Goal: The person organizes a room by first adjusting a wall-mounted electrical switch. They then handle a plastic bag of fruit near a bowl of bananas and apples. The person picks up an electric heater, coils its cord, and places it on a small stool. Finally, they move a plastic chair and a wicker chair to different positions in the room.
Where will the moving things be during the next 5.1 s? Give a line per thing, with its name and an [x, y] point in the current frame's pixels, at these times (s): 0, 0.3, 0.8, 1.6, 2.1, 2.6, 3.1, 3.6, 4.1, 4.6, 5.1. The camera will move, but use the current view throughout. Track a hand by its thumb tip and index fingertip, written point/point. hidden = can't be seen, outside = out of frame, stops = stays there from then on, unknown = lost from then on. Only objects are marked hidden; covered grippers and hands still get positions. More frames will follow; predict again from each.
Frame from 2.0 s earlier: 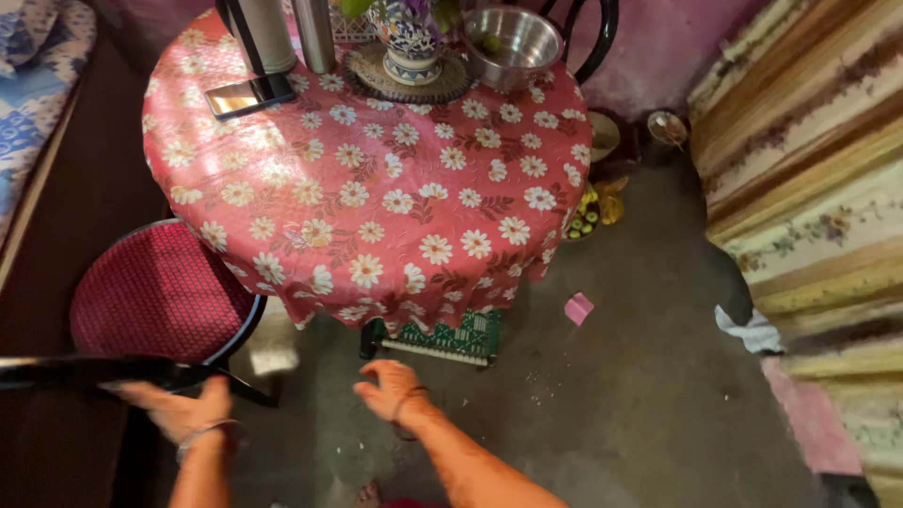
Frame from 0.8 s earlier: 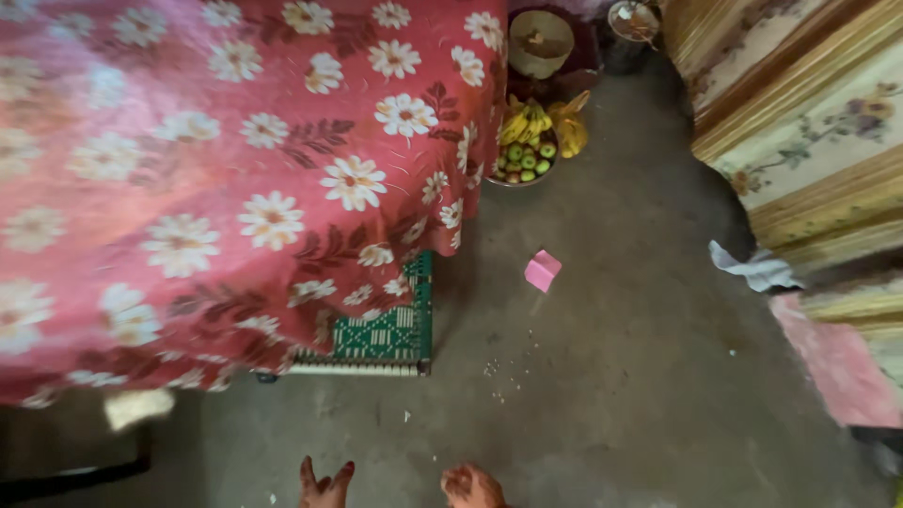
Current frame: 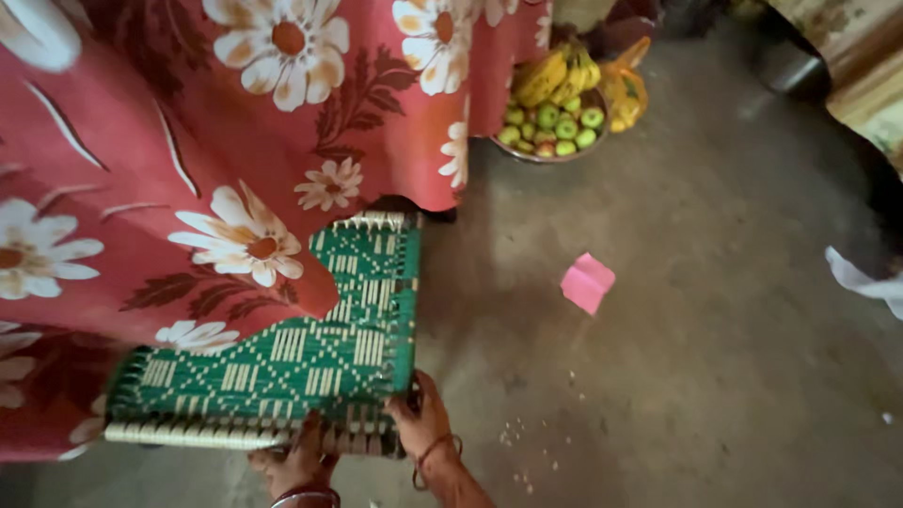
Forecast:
green woven stool: [289, 353] [312, 345] [344, 292] [341, 279] [326, 271] [320, 216] [298, 184] [259, 175] [239, 184] [239, 184] hidden
left hand: [303, 407]/[254, 446] [280, 356]/[250, 384] [274, 329]/[253, 347] [397, 370]/[381, 322] [348, 348]/[359, 303] [344, 284]/[317, 224] [336, 267]/[301, 219] [336, 239]/[278, 201] [405, 335]/[368, 295] [477, 334]/[436, 308] [523, 407]/[479, 378]
right hand: [396, 396]/[408, 377] [381, 371]/[390, 356] [425, 309]/[428, 308] [405, 320]/[414, 309] [384, 340]/[385, 295] [379, 305]/[373, 274] [397, 313]/[397, 277] [397, 318]/[396, 291] [433, 332]/[455, 295] [480, 335]/[504, 301] [531, 406]/[557, 372]

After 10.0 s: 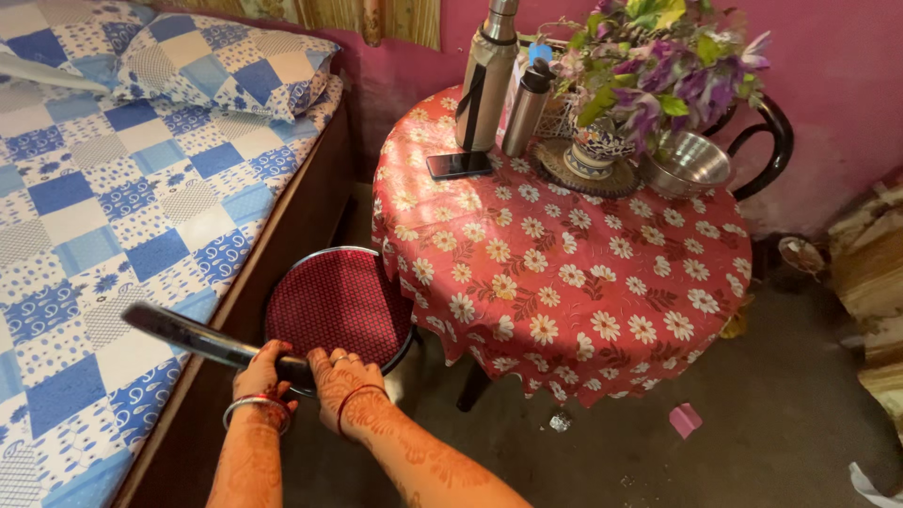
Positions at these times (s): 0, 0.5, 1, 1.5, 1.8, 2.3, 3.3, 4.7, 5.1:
black plastic chair with red seat: [332, 325] [325, 344] [316, 366] [324, 403] [351, 432] [360, 453] [401, 504] outside outside
left hand: [285, 344]/[281, 348] [256, 386]/[242, 391] [227, 457]/[206, 461] outside outside outside outside outside outside
right hand: [329, 396]/[318, 355] [293, 456]/[289, 415] [320, 501]/[312, 478] outside outside outside outside outside outside

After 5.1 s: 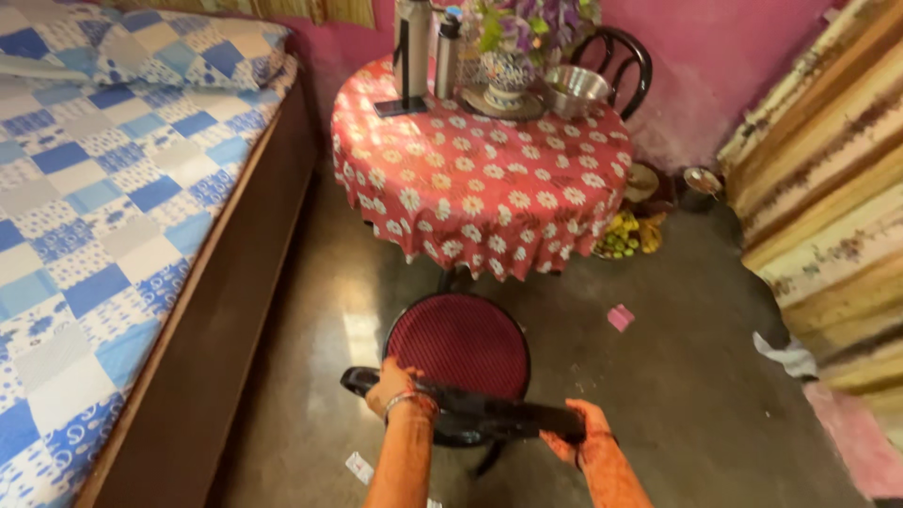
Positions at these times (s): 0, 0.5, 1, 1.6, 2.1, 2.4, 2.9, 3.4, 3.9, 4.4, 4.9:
black plastic chair with red seat: [454, 378] [437, 324] [339, 264] [344, 201] [363, 195] [357, 195] [352, 205] [353, 196] [353, 197] [349, 187] [346, 182]
left hand: [392, 358]/[397, 365] [371, 281]/[376, 286] [264, 218]/[266, 224] [287, 155]/[288, 159] [310, 139]/[310, 145] [318, 144]/[305, 163] [334, 161]/[290, 165] [330, 146]/[293, 146] [328, 142]/[295, 143] [322, 131]/[286, 132] [322, 128]/[286, 129]
right hand: [569, 398]/[555, 411] [532, 344]/[524, 350] [434, 280]/[414, 300] [425, 227]/[427, 233] [428, 225]/[413, 233] [423, 216]/[414, 221] [417, 235]/[423, 249] [410, 230]/[407, 243] [408, 234]/[405, 245] [397, 228]/[397, 233] [392, 220]/[391, 224]

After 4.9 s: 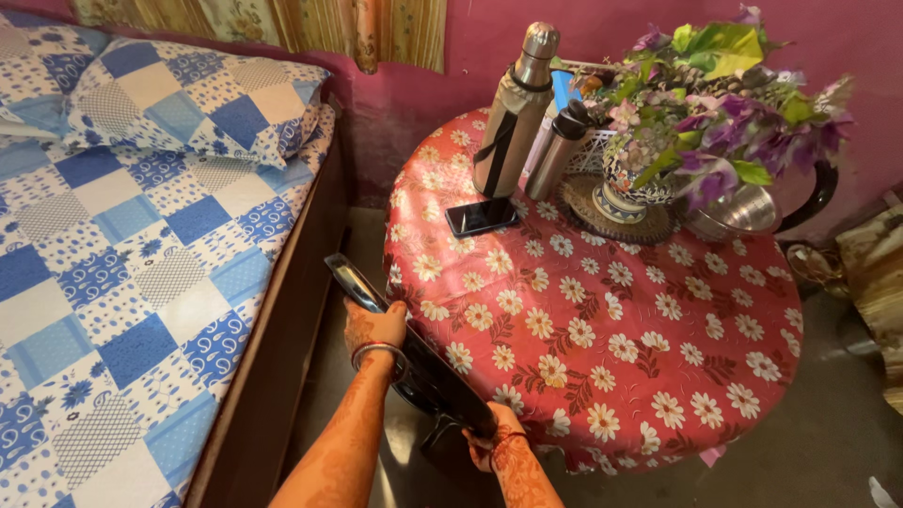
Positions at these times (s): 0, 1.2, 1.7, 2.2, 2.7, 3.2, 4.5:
black plastic chair with red seat: [423, 367] [413, 354] [412, 354] [411, 348] [410, 347] [416, 344] [395, 319]
left hand: [401, 304]/[343, 294] [397, 282]/[354, 271] [393, 279]/[357, 273] [395, 281]/[364, 272] [394, 274]/[362, 266] [401, 272]/[343, 272] [441, 332]/[390, 322]
right hand: [479, 405]/[478, 416] [473, 392]/[467, 403] [470, 391]/[466, 402] [469, 391]/[467, 399] [466, 393]/[462, 400] [471, 381]/[464, 399] [478, 381]/[464, 384]

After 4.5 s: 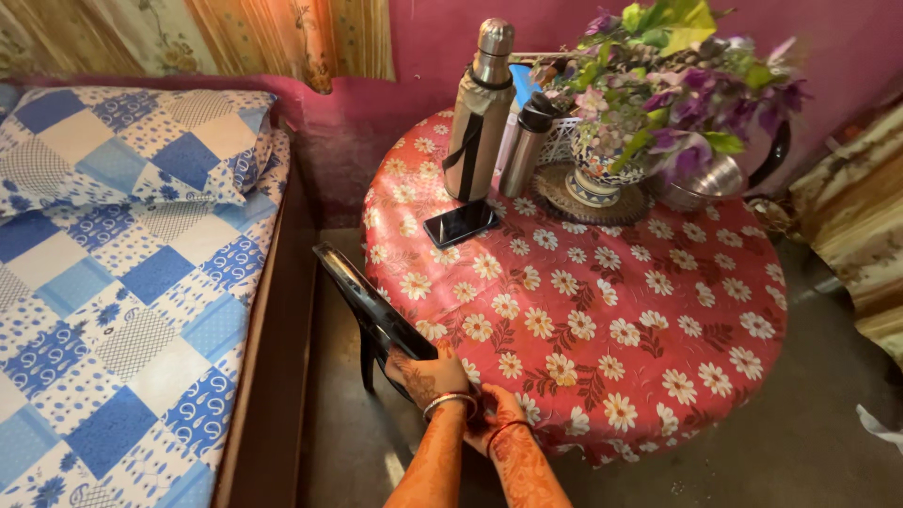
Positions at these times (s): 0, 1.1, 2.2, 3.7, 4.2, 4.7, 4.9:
black plastic chair with red seat: [391, 336] [389, 347] [419, 357] stops
left hand: [445, 342]/[391, 342] [447, 339]/[419, 371] outside unknown
right hand: [486, 383]/[473, 389] [475, 380]/[466, 387] outside/[564, 461] outside unknown

